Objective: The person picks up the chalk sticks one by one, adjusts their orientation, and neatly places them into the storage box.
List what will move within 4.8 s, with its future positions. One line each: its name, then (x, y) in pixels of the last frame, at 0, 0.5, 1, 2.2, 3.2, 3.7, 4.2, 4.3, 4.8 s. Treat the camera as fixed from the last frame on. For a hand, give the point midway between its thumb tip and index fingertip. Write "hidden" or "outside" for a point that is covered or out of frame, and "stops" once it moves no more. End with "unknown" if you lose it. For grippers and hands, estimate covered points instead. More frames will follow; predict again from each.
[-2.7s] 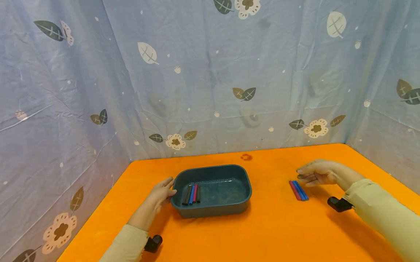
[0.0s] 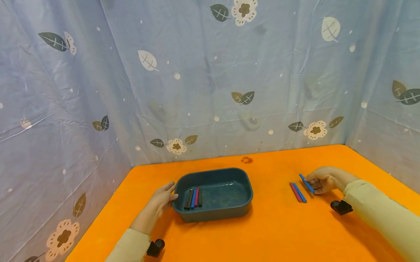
blue chalk stick: (307, 183) (299, 176) (285, 170) (253, 164) (229, 162) (216, 167) (207, 177) (208, 183) (205, 191)
right hand: (307, 183) (299, 175) (284, 169) (253, 162) (229, 159) (215, 166) (208, 177) (209, 182) (206, 191)

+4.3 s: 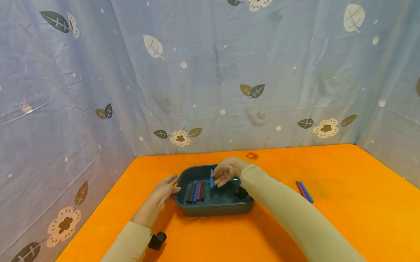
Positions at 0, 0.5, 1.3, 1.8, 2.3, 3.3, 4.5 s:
blue chalk stick: (212, 178) (209, 187) (207, 190) stops
right hand: (213, 177) (210, 187) (218, 169) (236, 156) (253, 160) (286, 169) (309, 184)

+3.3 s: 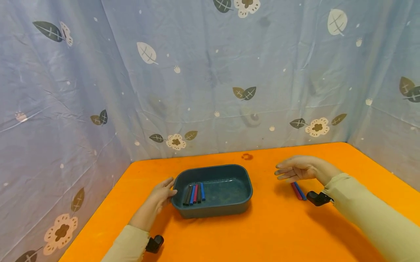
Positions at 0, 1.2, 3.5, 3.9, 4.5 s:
blue chalk stick: (300, 191) (300, 191) hidden (284, 172) (259, 166)
right hand: (279, 168) (302, 182) unknown

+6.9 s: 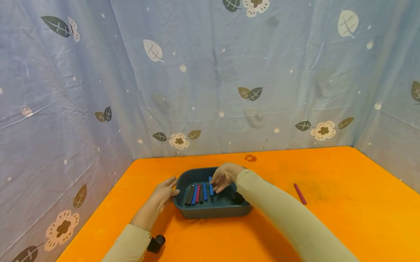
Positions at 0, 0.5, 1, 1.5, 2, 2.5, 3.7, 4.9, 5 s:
right hand: (212, 184) (213, 188) (212, 186) (223, 167) (240, 164) (257, 166) (296, 179) (302, 192) (301, 192)

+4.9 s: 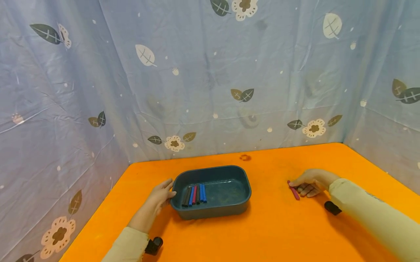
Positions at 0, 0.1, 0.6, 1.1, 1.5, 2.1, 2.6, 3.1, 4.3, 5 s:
pinkish-red chalk stick: (293, 190) (294, 190) (296, 192) (296, 188) (284, 177) (268, 170) (250, 164) (235, 162) (211, 174) (207, 192)
right hand: (294, 189) (294, 189) (296, 190) (295, 187) (284, 175) (267, 168) (249, 162) (235, 159) (210, 173) (211, 187)

